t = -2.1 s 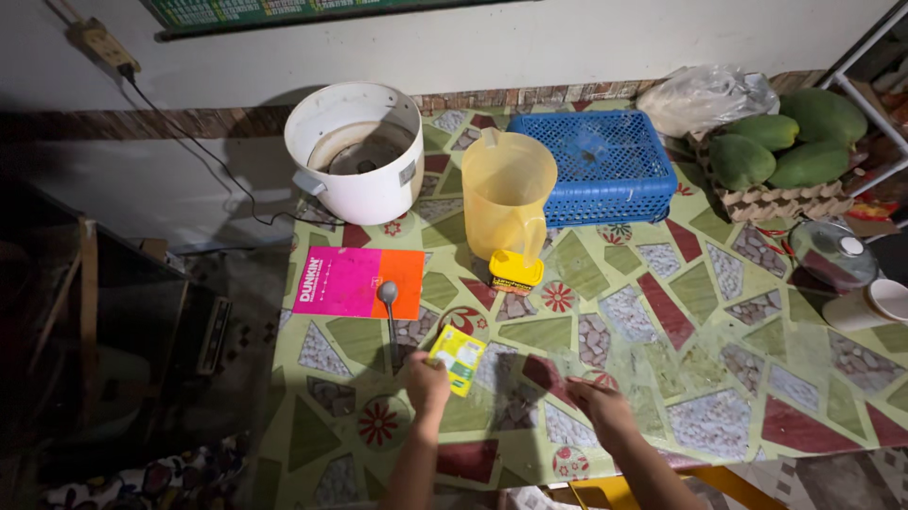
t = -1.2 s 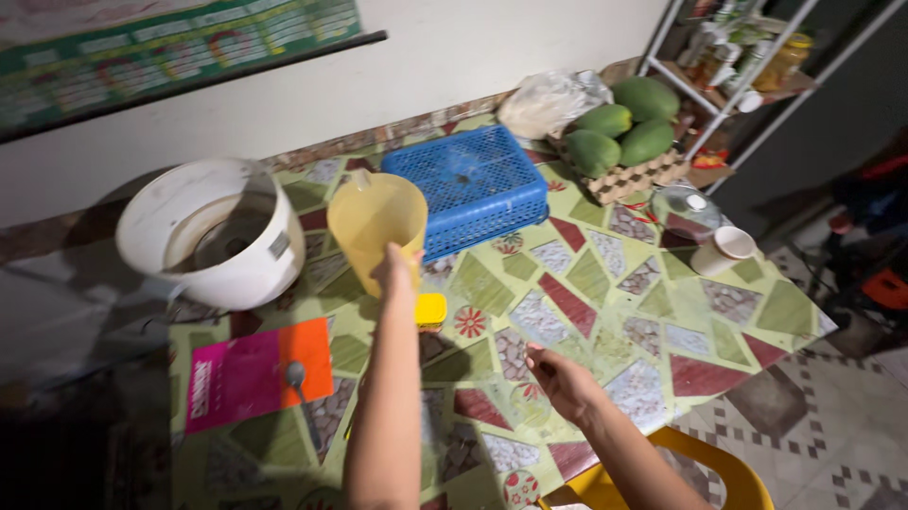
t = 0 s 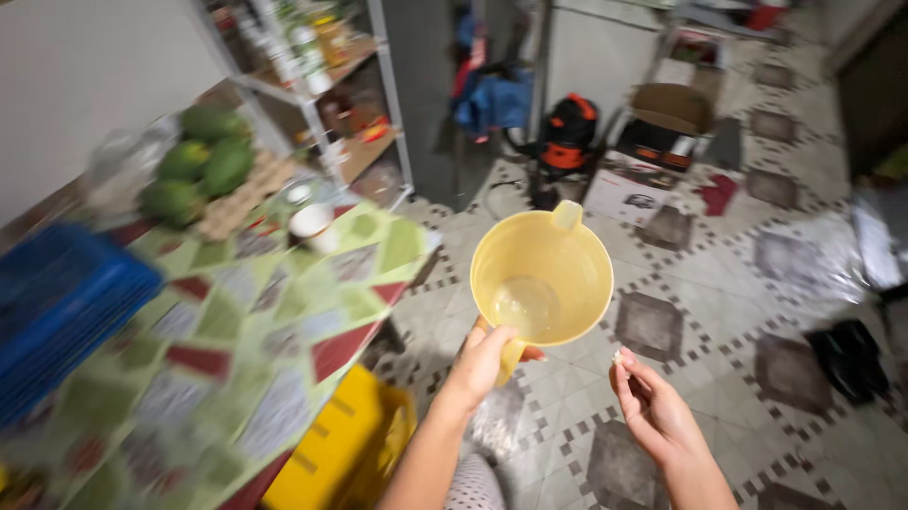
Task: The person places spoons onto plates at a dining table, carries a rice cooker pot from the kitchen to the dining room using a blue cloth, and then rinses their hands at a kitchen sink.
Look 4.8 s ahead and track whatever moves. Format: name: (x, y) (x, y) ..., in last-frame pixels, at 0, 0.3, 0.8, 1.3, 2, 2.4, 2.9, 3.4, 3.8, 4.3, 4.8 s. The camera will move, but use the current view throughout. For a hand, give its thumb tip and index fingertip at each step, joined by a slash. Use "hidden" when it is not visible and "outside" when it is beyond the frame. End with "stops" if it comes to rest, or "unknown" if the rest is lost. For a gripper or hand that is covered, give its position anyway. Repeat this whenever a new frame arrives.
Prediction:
yellow plastic pitcher: (541, 280) (666, 235) (815, 132) outside outside outside outside outside outside outside outside
small torn wrapper scrap: (617, 357) (712, 319) (835, 240) (906, 174) outside outside outside outside outside outside outside
left hand: (509, 326)/(517, 304) (634, 264)/(635, 258) (774, 151)/(771, 152) (900, 72)/(893, 74) outside outside outside outside outside outside outside
right hand: (628, 362)/(621, 355) (726, 325)/(716, 319) (852, 246)/(831, 243) outside/(903, 181) outside outside outside outside outside outside outside

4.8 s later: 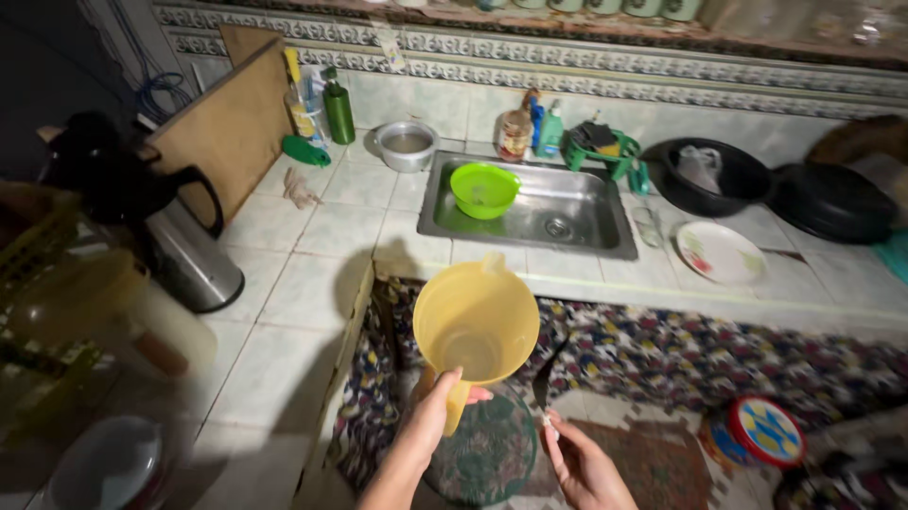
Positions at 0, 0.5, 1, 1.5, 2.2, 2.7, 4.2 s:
yellow plastic pitcher: (475, 324) (442, 213) (388, 170) (373, 156) stops
small torn wrapper scrap: (546, 418) (507, 286) (467, 208) (455, 185) hidden hidden hidden
left hand: (455, 369)/(465, 363) (437, 233)/(442, 231) (382, 183)/(388, 187) (383, 150)/(348, 153) (421, 162)/(411, 162) (431, 165)/(428, 167) (514, 188)/(515, 191)
right hand: (560, 422)/(549, 416) (524, 278)/(512, 280) (480, 208)/(469, 205) (464, 183)/(457, 182) (422, 147)/(417, 145) (419, 144)/(416, 128) (528, 170)/(528, 172)

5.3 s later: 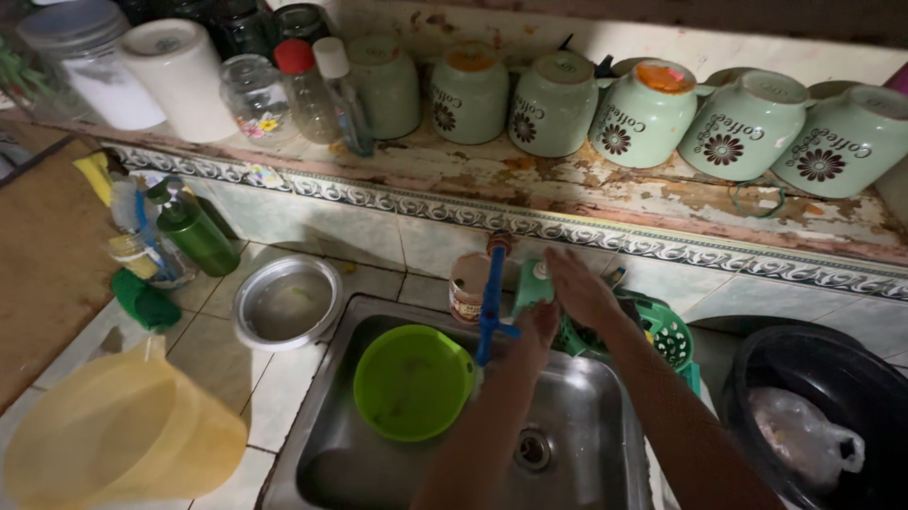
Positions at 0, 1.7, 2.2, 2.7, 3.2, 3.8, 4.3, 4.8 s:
left hand: (526, 304)/(542, 302) (564, 381)/(554, 365) (543, 362)/(535, 355) (494, 356)/(508, 359) (523, 301)/(548, 294) (544, 280)/(550, 284) (554, 335)/(573, 330) (528, 348)/(551, 342)
right hand: (556, 279)/(550, 253) (582, 375)/(548, 362) (567, 371)/(539, 366) (527, 363)/(525, 378) (546, 270)/(539, 256) (548, 273)/(542, 260) (582, 336)/(562, 321) (538, 351)/(531, 367)

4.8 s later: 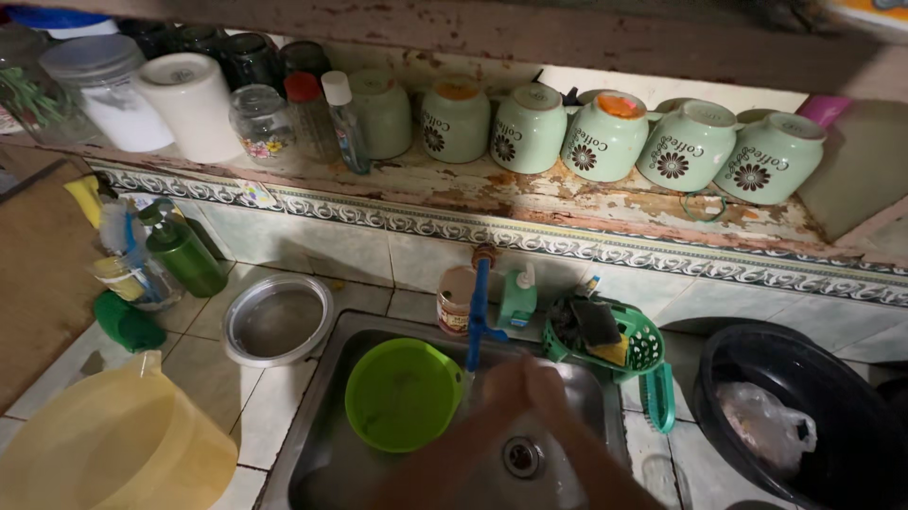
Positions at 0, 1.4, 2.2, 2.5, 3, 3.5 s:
left hand: (517, 353)/(538, 347) (524, 286)/(532, 287) (544, 306)/(562, 311) (502, 393)/(507, 367) (522, 433)/(513, 415) (479, 427)/(472, 408)
right hand: (526, 354)/(521, 370) (517, 270)/(508, 266) (551, 295)/(546, 290) (544, 361)/(518, 358) (484, 410)/(496, 418) (458, 447)/(458, 417)

